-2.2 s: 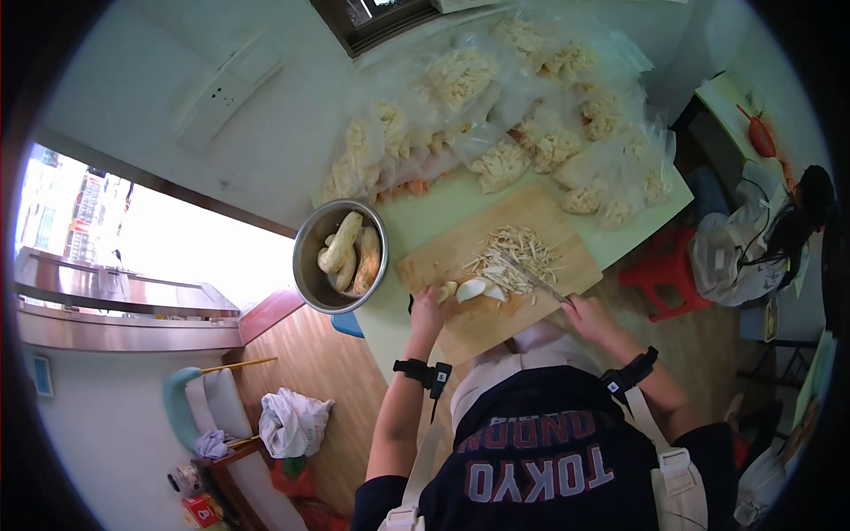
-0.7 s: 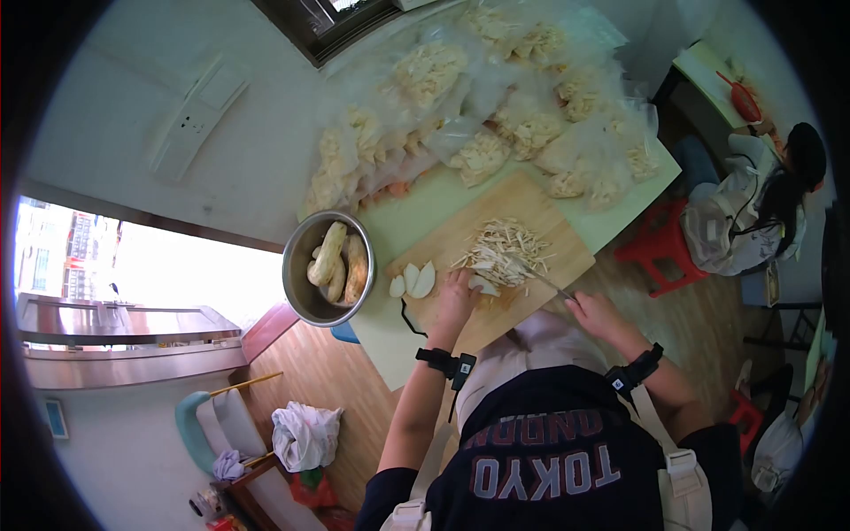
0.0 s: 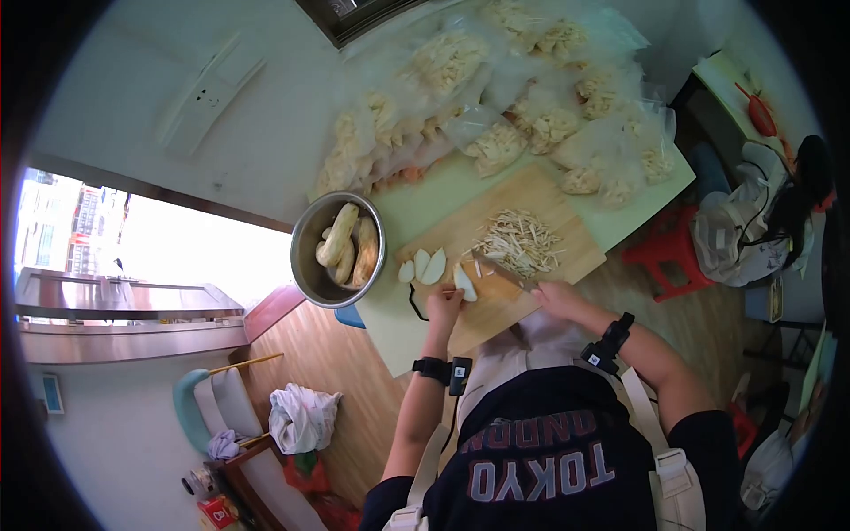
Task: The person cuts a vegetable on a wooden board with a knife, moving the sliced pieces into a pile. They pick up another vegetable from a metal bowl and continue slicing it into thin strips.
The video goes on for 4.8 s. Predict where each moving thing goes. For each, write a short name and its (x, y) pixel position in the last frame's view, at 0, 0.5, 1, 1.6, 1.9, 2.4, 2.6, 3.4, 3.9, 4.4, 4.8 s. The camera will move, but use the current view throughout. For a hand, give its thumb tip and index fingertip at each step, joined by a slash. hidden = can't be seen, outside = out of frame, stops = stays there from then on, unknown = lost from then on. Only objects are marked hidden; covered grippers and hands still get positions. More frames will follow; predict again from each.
kitchen knife: (506, 273) (494, 258) (528, 237) (563, 234) (570, 240) (534, 247) (522, 248) (488, 250) (512, 260) (500, 248) (508, 263)
stack of white vegetable slices: (464, 281) (467, 286) (494, 268) (504, 267) (504, 267) (504, 267) (498, 262) (496, 265) (491, 257) (491, 255) hidden
left hand: (461, 290)/(455, 290) (466, 292)/(453, 285) (494, 275)/(480, 266) (516, 240)/(516, 224) (498, 222)/(493, 211) (470, 252)/(465, 246) (488, 277)/(482, 268) (489, 269)/(485, 262) (491, 269)/(486, 257) stops
right hand: (534, 292)/(542, 294) (515, 285)/(521, 298) (550, 261)/(558, 272) (599, 253)/(606, 254) (603, 264)/(610, 268) (565, 270)/(572, 273) (549, 272)/(555, 275) (522, 271)/(525, 269) (553, 283)/(556, 279) (535, 268)/(538, 265) (554, 284)/(554, 276)

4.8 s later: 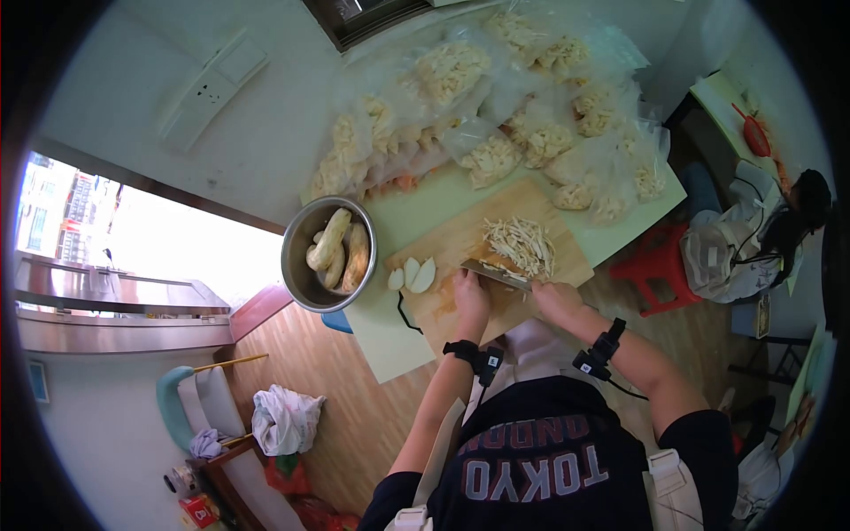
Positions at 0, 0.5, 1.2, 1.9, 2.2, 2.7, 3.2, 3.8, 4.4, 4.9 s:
kitchen knife: (498, 275) (504, 275) (499, 271) (498, 275) (498, 276) (500, 279) (487, 260) (488, 275) (500, 279) (495, 279)
right hand: (543, 297)/(543, 290) (548, 295)/(549, 289) (544, 288)/(544, 281) (541, 292)/(542, 287) (543, 292)/(542, 284) (546, 291)/(546, 285) (525, 280)/(526, 277) (531, 288)/(531, 283) (545, 295)/(542, 289) (539, 296)/(537, 292)

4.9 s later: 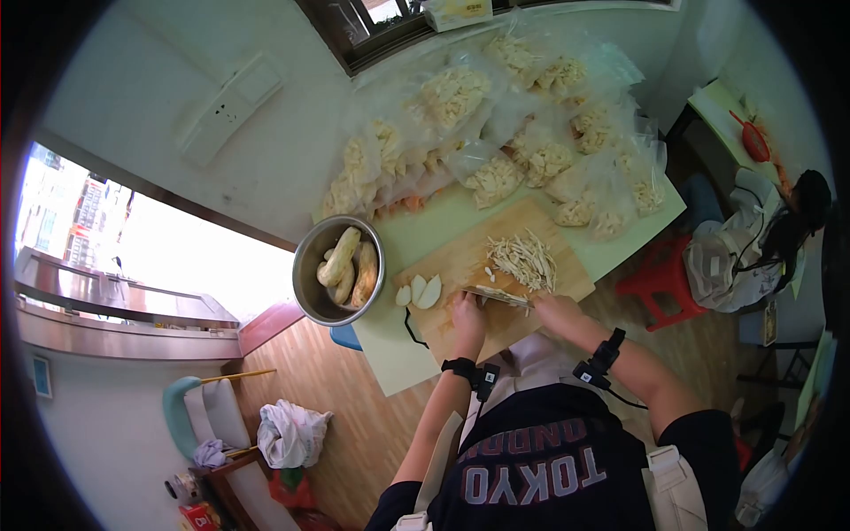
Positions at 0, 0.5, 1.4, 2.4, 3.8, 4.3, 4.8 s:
right hand: (540, 310)/(539, 306) (530, 302)/(531, 301) (532, 305)/(537, 305) (544, 316)/(545, 314) (540, 315)/(543, 314) (521, 306)/(526, 310) (536, 319)/(537, 318)

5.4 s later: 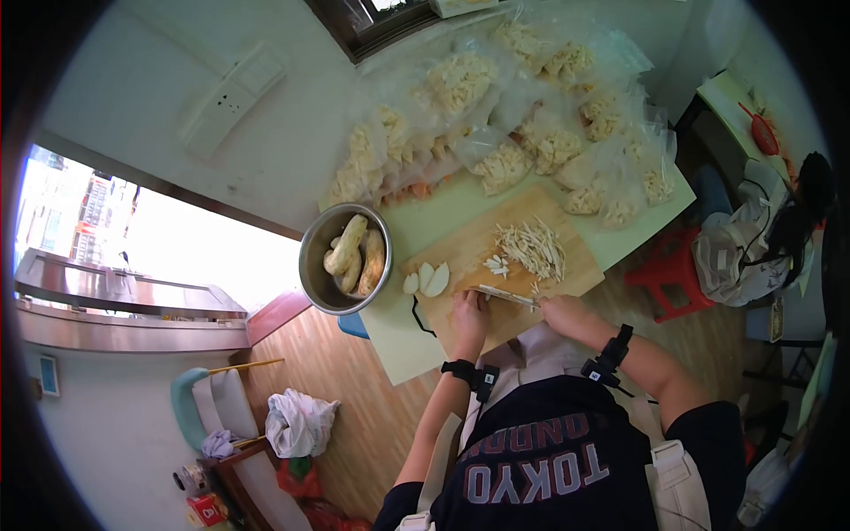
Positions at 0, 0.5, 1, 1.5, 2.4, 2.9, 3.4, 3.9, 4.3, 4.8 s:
kitchen knife: (507, 296) (498, 279) (505, 299) (510, 290) (506, 299) (494, 286) (504, 300) (506, 298) (492, 299) (512, 298)
right hand: (548, 310)/(549, 309) (532, 299)/(538, 302) (549, 315)/(548, 311) (541, 306)/(543, 304) (548, 313)/(548, 312) (532, 303)/(533, 302) (547, 314)/(546, 312) (541, 314)/(542, 313) (536, 315)/(536, 316) (543, 312)/(545, 313)

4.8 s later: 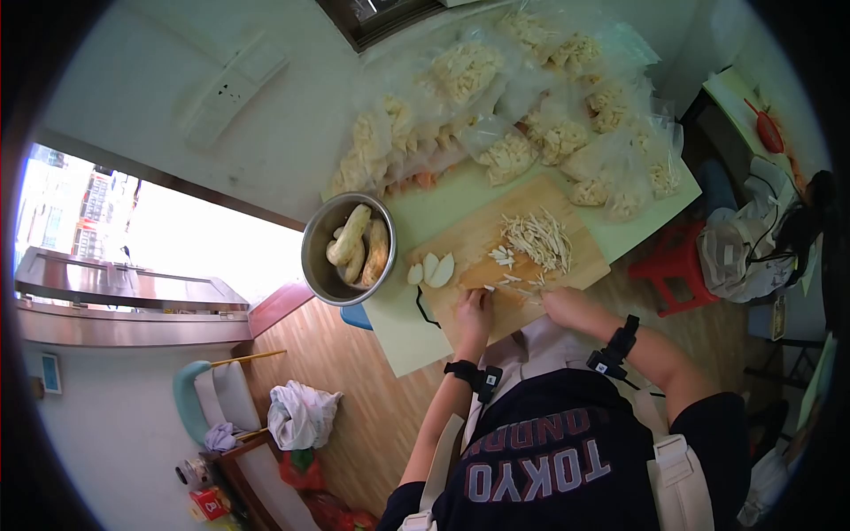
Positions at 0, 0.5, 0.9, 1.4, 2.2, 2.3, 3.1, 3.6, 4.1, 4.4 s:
kitchen knife: (518, 289) (499, 290) (512, 292) (495, 291) (516, 298) (514, 296) (503, 300) (534, 262) (528, 254) (521, 267)
large white vegetable slices: (442, 271) (442, 271) (442, 271) (442, 271) (442, 271) (442, 271) (447, 268) (464, 267) (481, 266) (491, 266)
left hand: (487, 295)/(485, 293) (486, 294)/(485, 294) (486, 296)/(485, 293) (486, 294)/(485, 293) (487, 296)/(485, 295) (487, 295)/(485, 295) (453, 280)/(444, 265) (451, 281)/(444, 269) (480, 273)/(479, 265) (490, 280)/(490, 268)
right hand: (550, 304)/(551, 305) (540, 306)/(540, 304) (546, 308)/(548, 307) (536, 307)/(537, 304) (555, 311)/(555, 311) (555, 312)/(555, 312) (535, 316)/(545, 317) (559, 287)/(568, 295) (553, 282)/(561, 291) (549, 291)/(553, 290)

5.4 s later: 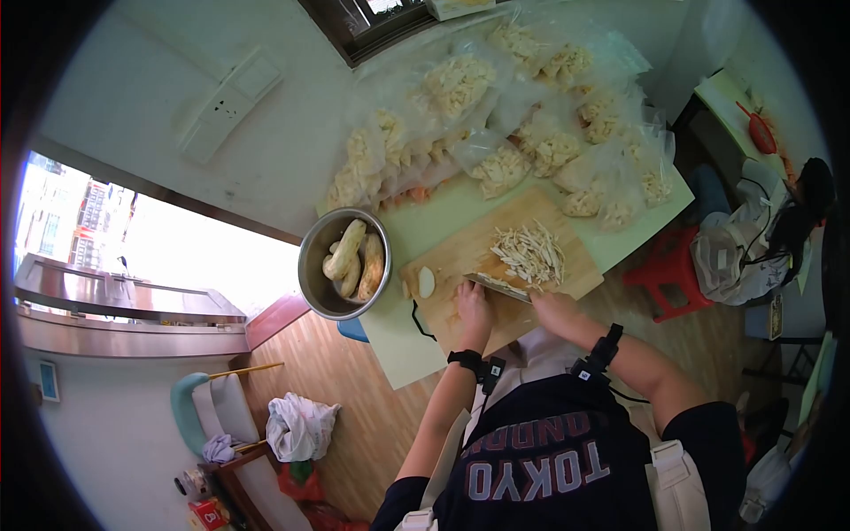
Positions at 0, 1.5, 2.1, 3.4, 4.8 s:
kitchen knife: (499, 287) (500, 289) (490, 271) (503, 294) (491, 273)
right hand: (541, 305)/(539, 299) (541, 309)/(542, 307) (523, 297)/(524, 297) (544, 313)/(545, 309) (519, 298)/(526, 298)

